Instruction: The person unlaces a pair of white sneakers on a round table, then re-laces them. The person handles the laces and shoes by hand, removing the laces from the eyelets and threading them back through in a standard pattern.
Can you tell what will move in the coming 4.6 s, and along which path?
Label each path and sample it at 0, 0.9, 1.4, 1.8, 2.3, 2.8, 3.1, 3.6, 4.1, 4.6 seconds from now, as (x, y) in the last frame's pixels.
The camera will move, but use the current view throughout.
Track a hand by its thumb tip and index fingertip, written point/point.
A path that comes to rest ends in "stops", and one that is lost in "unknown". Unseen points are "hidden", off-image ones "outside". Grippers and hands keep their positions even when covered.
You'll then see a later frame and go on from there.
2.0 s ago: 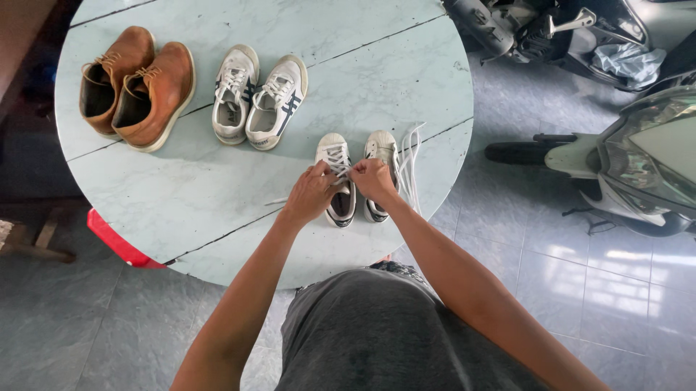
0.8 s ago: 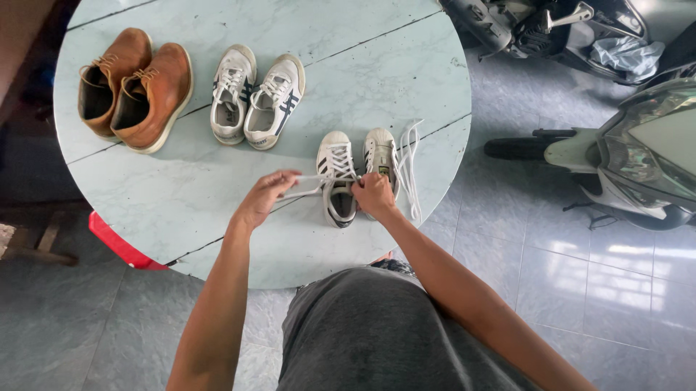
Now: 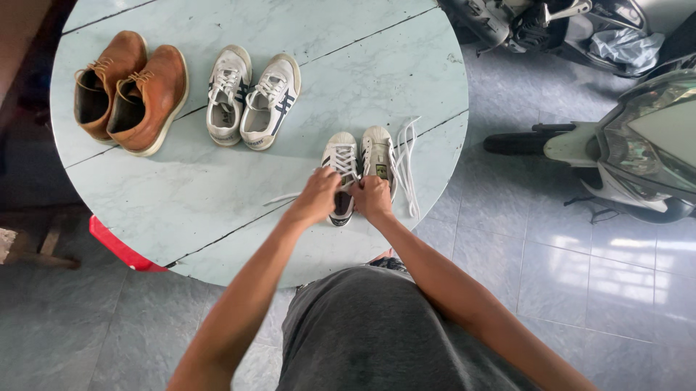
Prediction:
white sneaker with black stripes: (341, 177) (341, 175) (344, 179) (343, 178) (342, 181) (341, 177) (342, 180) (344, 181) (349, 178) (354, 186)
white shoelace: (341, 166) (340, 165) (347, 170) (346, 168) (348, 166) (348, 167) (347, 168) (361, 168) (354, 161) (361, 166)
left hand: (330, 194)/(338, 183) (334, 179)/(331, 186) (332, 180)/(333, 184) (334, 182)/(332, 184) (333, 181)/(332, 184) (331, 183)/(329, 188) (331, 184)/(329, 187) (341, 179)/(344, 170) (347, 175)/(347, 174) (358, 181)/(363, 173)
right hand: (352, 184)/(357, 196) (337, 174)/(335, 183) (374, 161)/(377, 166) (343, 175)/(340, 185) (377, 148)/(381, 149) (339, 175)/(341, 187) (346, 177)/(342, 183) (390, 189)/(397, 191) (362, 182)/(370, 190) (363, 190)/(372, 200)

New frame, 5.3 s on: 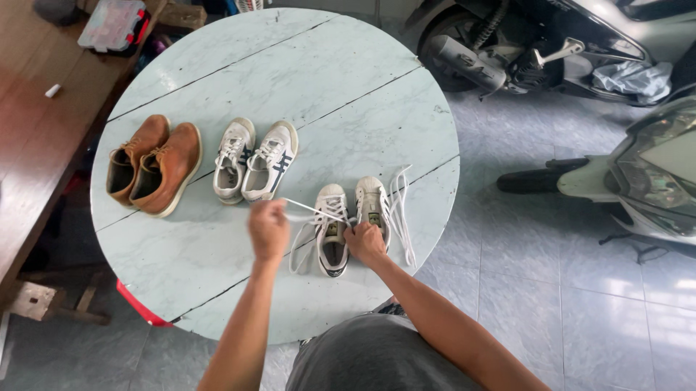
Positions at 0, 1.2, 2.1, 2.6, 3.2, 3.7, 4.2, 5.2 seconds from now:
white sneaker with black stripes: (332, 229) (328, 232) (327, 235) (325, 236) (325, 234) (324, 233) (319, 229) (316, 238)
left hand: (280, 209)/(281, 206) (321, 231)/(305, 225) (309, 230)/(309, 233) (308, 231)/(309, 235) (310, 232)/(310, 233) (309, 229)/(309, 233) (325, 220)/(326, 218) (312, 221)/(317, 218)
right hand: (347, 229)/(354, 240) (334, 231)/(341, 230) (346, 228)/(354, 237) (319, 228)/(323, 228) (341, 226)/(344, 222) (347, 254)/(348, 254) (328, 232)/(343, 230) (325, 231)/(332, 238)

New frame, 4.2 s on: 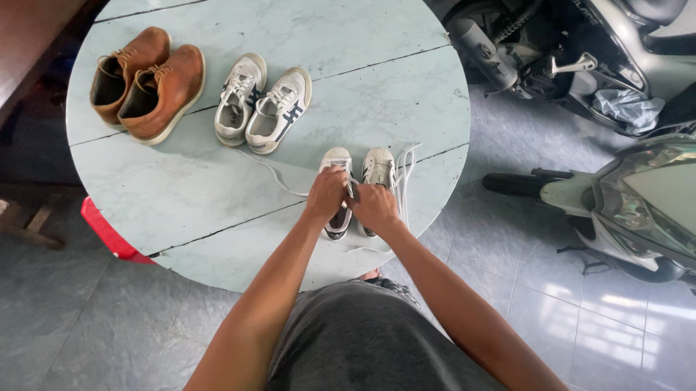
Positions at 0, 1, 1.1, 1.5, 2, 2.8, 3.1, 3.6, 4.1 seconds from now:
white shoelace: (339, 179) (332, 183) (334, 179) (323, 175) (331, 173) (309, 159) (306, 172) (321, 175) (310, 173)
left hand: (344, 186)/(345, 184) (330, 184)/(335, 182) (336, 185)/(335, 186) (303, 176)/(303, 171) (340, 186)/(343, 186) (313, 168)/(291, 155) (330, 188)/(326, 194) (322, 187)/(320, 191) (322, 190)/(320, 193)
right hand: (346, 198)/(360, 199) (342, 196)/(346, 204) (342, 196)/(346, 203) (350, 194)/(356, 202) (348, 193)/(352, 197) (345, 195)/(353, 195) (335, 187)/(339, 180) (367, 184)/(362, 188) (330, 189)/(335, 185)

